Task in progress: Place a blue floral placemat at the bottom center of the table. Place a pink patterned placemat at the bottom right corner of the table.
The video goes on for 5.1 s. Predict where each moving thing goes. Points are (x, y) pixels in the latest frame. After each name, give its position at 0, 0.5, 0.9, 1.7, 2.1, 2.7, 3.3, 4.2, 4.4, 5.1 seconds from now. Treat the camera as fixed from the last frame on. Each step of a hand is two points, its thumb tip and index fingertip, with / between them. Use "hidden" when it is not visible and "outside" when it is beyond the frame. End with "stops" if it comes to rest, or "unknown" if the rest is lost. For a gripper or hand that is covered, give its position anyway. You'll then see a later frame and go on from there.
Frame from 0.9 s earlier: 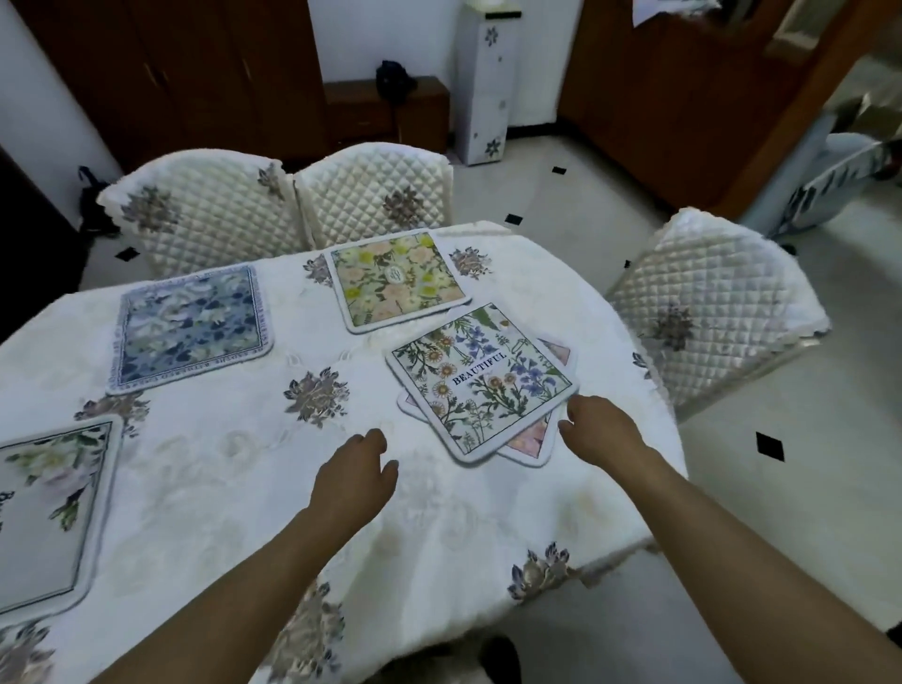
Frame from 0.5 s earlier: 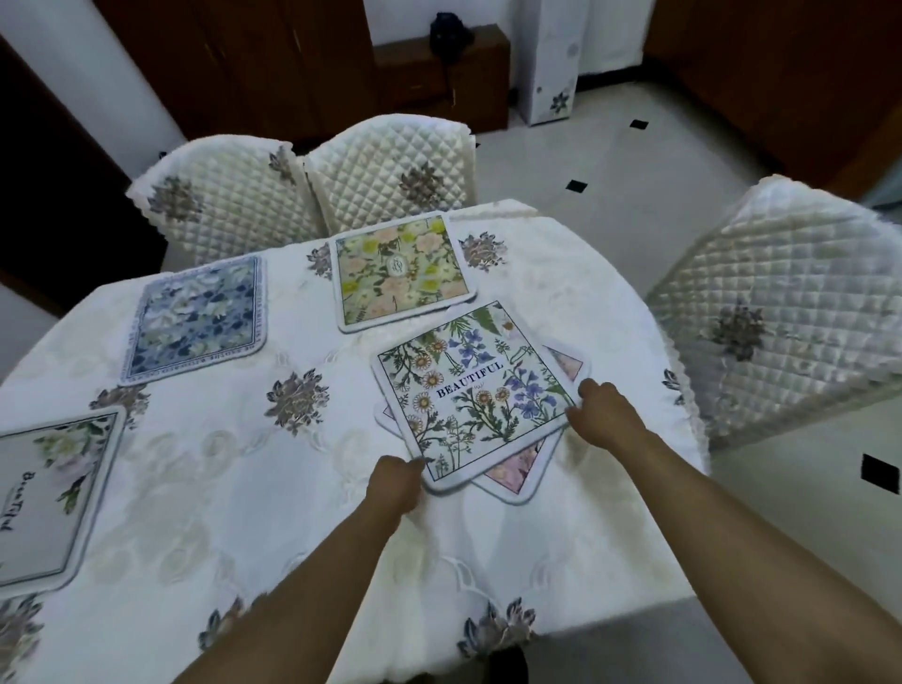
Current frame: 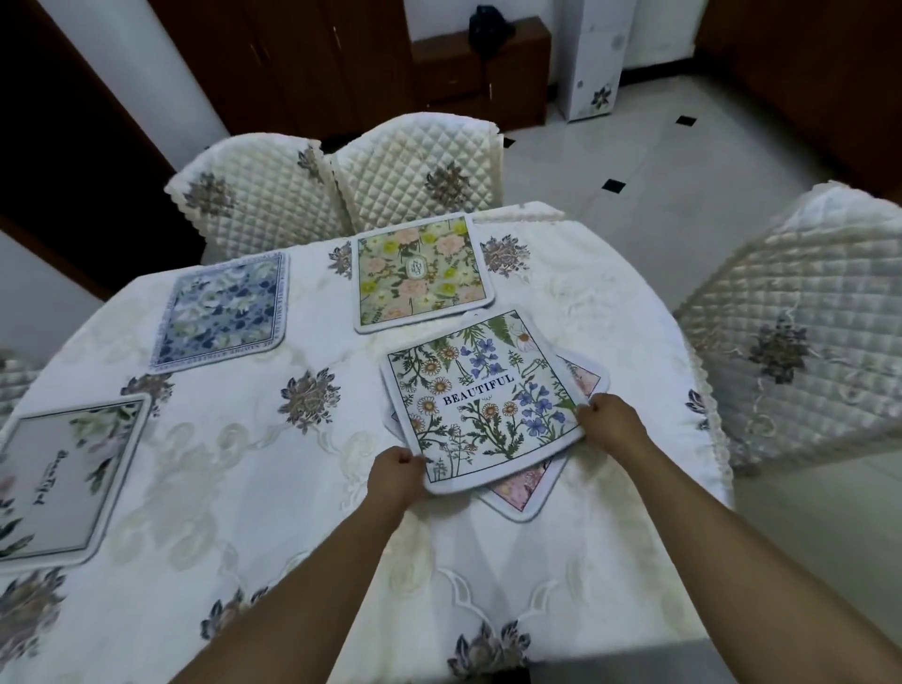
white placemat with blue flowers and BEAUTIFUL text: (482, 399) (323, 477) (202, 560) (259, 562) (268, 558) (276, 553) stops
pink floral placemat: (524, 482) (524, 482) (524, 482) (524, 482) (524, 482) (524, 482) (524, 482) (524, 482) (524, 482) (514, 421)
left hand: (419, 461)/(423, 469) (221, 545)/(220, 564) (84, 645)/(68, 674) (166, 647)/(163, 631) (186, 645)/(179, 632) (187, 602)/(189, 590) (373, 581)/(359, 569) (563, 516)/(575, 520) (565, 499)/(571, 495) (575, 466)/(579, 467)
right hand: (582, 408)/(588, 423) (434, 497)/(446, 525) (310, 607)/(318, 641) (327, 636)/(332, 624) (328, 645)/(326, 626) (390, 588)/(382, 584) (606, 484)/(592, 479) (524, 329)/(506, 323) (489, 327)/(469, 326) (499, 329)/(502, 327)

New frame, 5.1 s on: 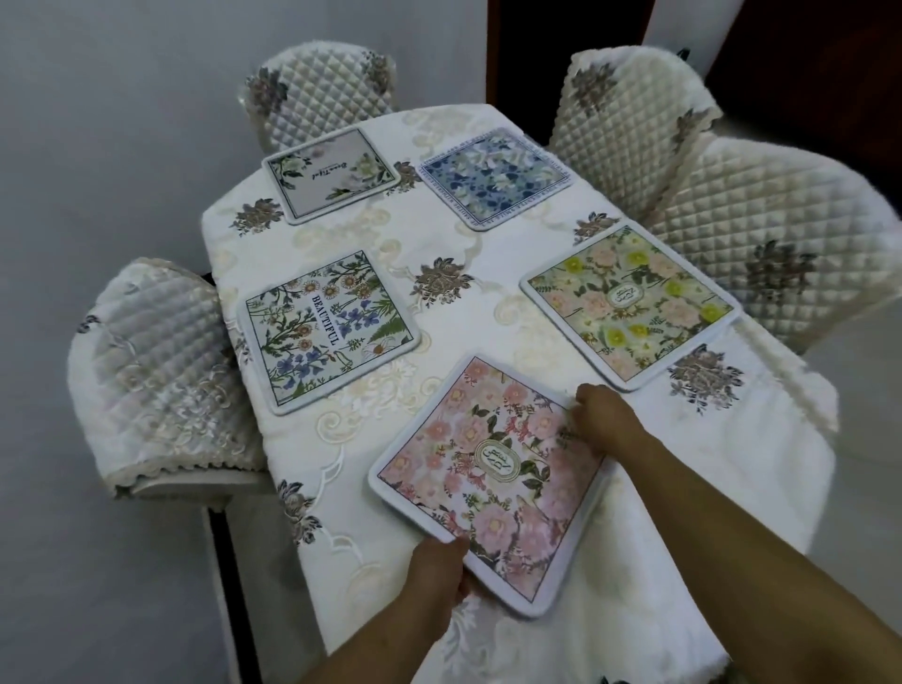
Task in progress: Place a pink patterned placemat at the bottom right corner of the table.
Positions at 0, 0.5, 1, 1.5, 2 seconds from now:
pink floral placemat: (498, 468) (546, 577) outside outside (625, 572)
left hand: (464, 544)/(466, 549) (477, 670)/outside outside outside (543, 655)/(549, 683)
right hand: (586, 411)/(588, 412) (715, 548)/(720, 572) outside outside (754, 545)/(780, 563)

